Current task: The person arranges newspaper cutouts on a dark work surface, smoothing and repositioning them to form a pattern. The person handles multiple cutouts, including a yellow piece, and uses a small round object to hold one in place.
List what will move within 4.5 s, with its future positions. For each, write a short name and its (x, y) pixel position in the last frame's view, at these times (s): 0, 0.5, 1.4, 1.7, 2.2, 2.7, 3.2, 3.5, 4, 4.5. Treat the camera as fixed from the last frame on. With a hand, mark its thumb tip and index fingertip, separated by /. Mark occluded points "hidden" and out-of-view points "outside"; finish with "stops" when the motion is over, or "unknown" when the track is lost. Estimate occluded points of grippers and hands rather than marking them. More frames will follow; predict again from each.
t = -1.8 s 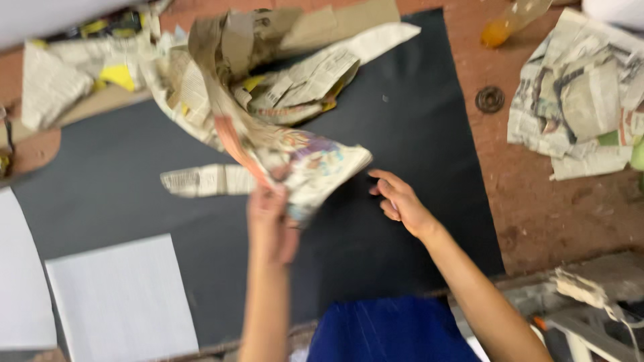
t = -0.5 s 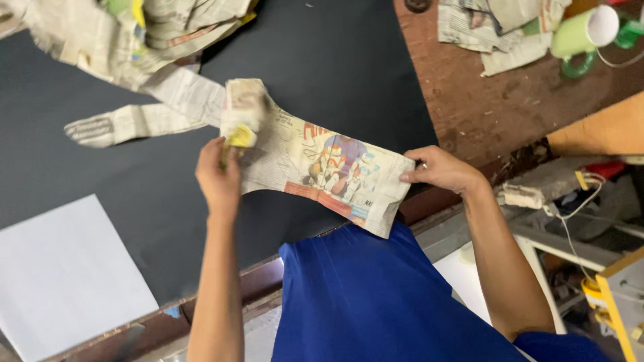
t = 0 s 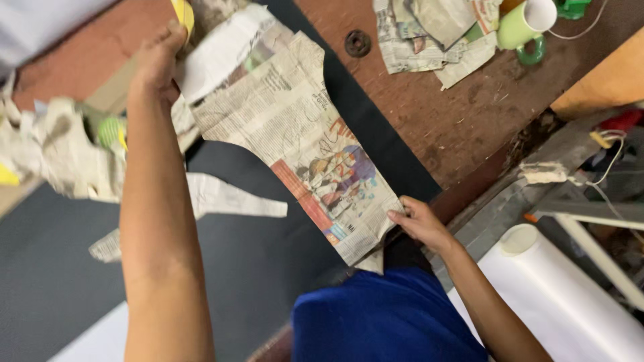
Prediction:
large newspaper cutout with cartoon and yellow back: (302, 146) (325, 140) (337, 148) (359, 180) (364, 186) (277, 281) (238, 318) (243, 317) (247, 309) (240, 311)
left hand: (184, 33)/(194, 39) (323, 128)/(316, 94) (336, 133)/(313, 102) (346, 179)/(326, 156) (234, 215)/(211, 203) outside outside outside (213, 361)/outside outside
right hand: (390, 219)/(391, 220) (392, 221)/(394, 215) (468, 223)/(467, 224) (519, 194)/(524, 190) (497, 138)/(495, 147) (421, 154)/(420, 147) (345, 190)/(346, 182) (362, 221)/(347, 195) (385, 210)/(366, 173) (373, 210)/(354, 174)

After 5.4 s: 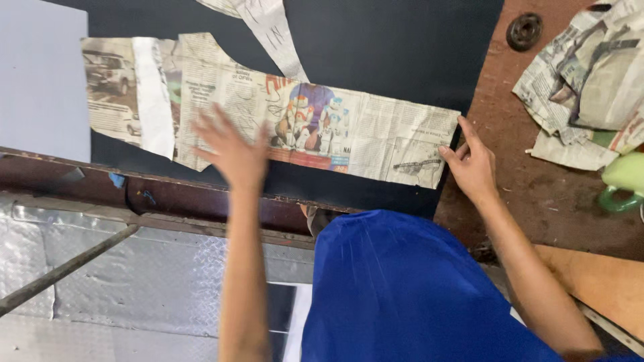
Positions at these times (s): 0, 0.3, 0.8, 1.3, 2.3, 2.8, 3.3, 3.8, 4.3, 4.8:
large newspaper cutout with cartoon and yellow back: (270, 113) (262, 107) (332, 146) (121, 58) outside stops
narrow curved notched newspaper strip: hidden hidden hidden outside outside (308, 115) (297, 179) (306, 167) (312, 169) (344, 171)
left hand: (259, 123)/(207, 107) (264, 130)/(250, 119) (294, 151)/(287, 115) outside (298, 89)/(283, 63) (300, 104)/(267, 67) (257, 171)/(243, 156) (266, 158)/(240, 133) (276, 170)/(237, 133) (302, 171)/(274, 141)
right hand: (441, 151)/(461, 117) (428, 139)/(437, 112) (372, 134)/(368, 75) (358, 101)/(360, 81) (363, 20)/(371, 11) (398, 178)/(389, 160) (412, 178)/(410, 170) (421, 159)/(426, 151) (433, 169)/(438, 154) (459, 120)/(456, 114)

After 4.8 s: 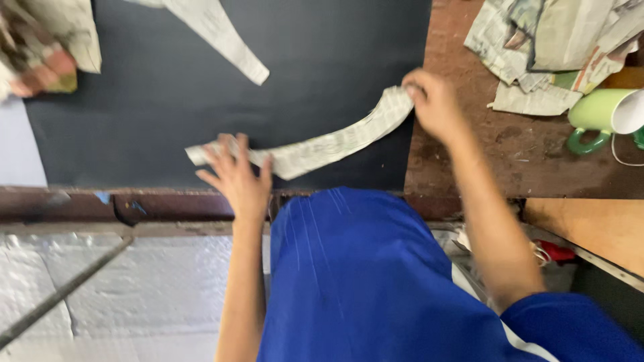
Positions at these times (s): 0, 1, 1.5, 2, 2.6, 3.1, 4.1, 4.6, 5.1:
narrow curved notched newspaper strip: (314, 153) (357, 88) (313, 80) (337, 66) (331, 74) (327, 73) (329, 83) (332, 72) (330, 74)
left hand: (276, 161)/(245, 137) (289, 159)/(287, 155) outside outside (373, 29)/outside unknown
right hand: (408, 89)/(405, 84) (419, 16)/(421, 7) (382, 167)/(384, 165) (355, 174)/(364, 171) (359, 170)/(368, 166) (364, 168)/(370, 152) (363, 173)/(368, 184) (366, 172)/(373, 184) (362, 173)/(367, 152)

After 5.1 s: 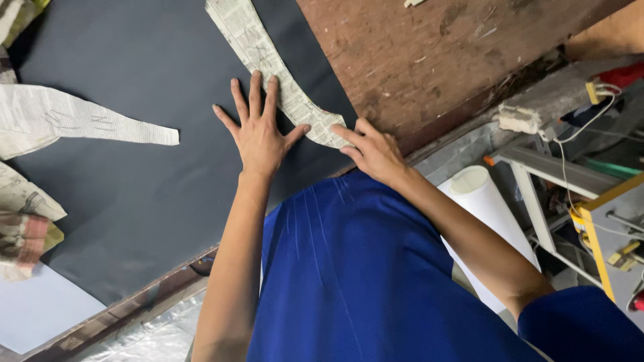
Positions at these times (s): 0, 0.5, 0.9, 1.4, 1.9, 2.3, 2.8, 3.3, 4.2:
narrow curved notched newspaper strip: (259, 52) (256, 45) (264, 52) (250, 48) (190, 43) stops
leaf-shaped newspaper cutout: outside outside outside outside outside outside outside outside (123, 114)
left hand: (311, 126)/(273, 75) (309, 127)/(271, 78) (297, 107)/(251, 59) (285, 113)/(238, 63) (230, 111)/(196, 86) outside outside outside (111, 110)/(128, 113)
right hand: (343, 148)/(334, 124) (348, 141)/(338, 118) (344, 83)/(338, 63) outside outside (260, 31)/(261, 11) (278, 94)/(284, 79) (260, 78)/(263, 65) (148, 98)/(136, 43)

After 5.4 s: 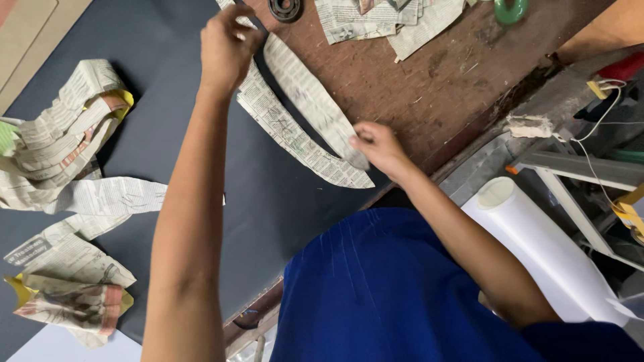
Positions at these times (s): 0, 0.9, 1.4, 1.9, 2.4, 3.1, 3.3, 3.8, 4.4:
leaf-shaped newspaper cutout: (310, 99) (313, 82) (305, 81) stops
left hand: (254, 38)/(249, 16) (294, 71)/(278, 34) (305, 117)/(301, 84) (321, 120)/(315, 91) (318, 115)/(310, 86) (306, 97)/(290, 62) (306, 96)/(288, 59) (306, 97)/(282, 58) (305, 96)/(281, 57)
right hand: (351, 142)/(350, 139) (353, 125)/(348, 98) (361, 138)/(356, 111) (360, 136)/(351, 113) (351, 156)/(352, 126) (356, 161)/(355, 133) (356, 162)/(355, 134) (359, 165)/(358, 141) (362, 166)/(361, 143)

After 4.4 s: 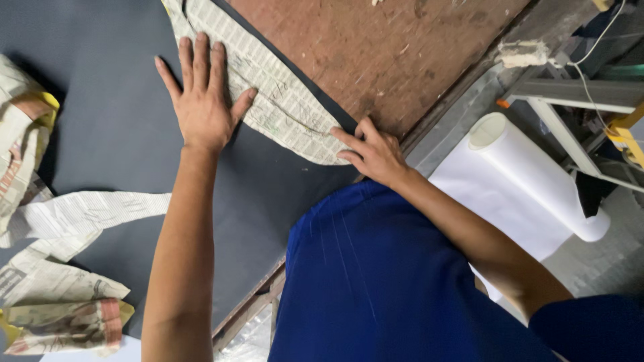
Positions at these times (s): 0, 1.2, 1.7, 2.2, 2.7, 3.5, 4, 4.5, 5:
small round metal bearing: hidden (200, 4) (256, 102) (269, 86) stops
left hand: (257, 90)/(217, 44) (239, 96)/(202, 46) (241, 95)/(204, 44) (245, 86)/(205, 35) (320, 160)/(329, 134) (319, 154)/(329, 129) (242, 87)/(239, 56) (223, 48)/(199, 15) (219, 46)/(197, 16)
right hand: (339, 157)/(333, 133) (219, 54)/outside (268, 126)/(264, 78) (338, 155)/(333, 132) (348, 151)/(340, 132) (348, 144)/(356, 123) (340, 141)/(348, 116) (339, 145)/(348, 120) (340, 147)/(347, 123)

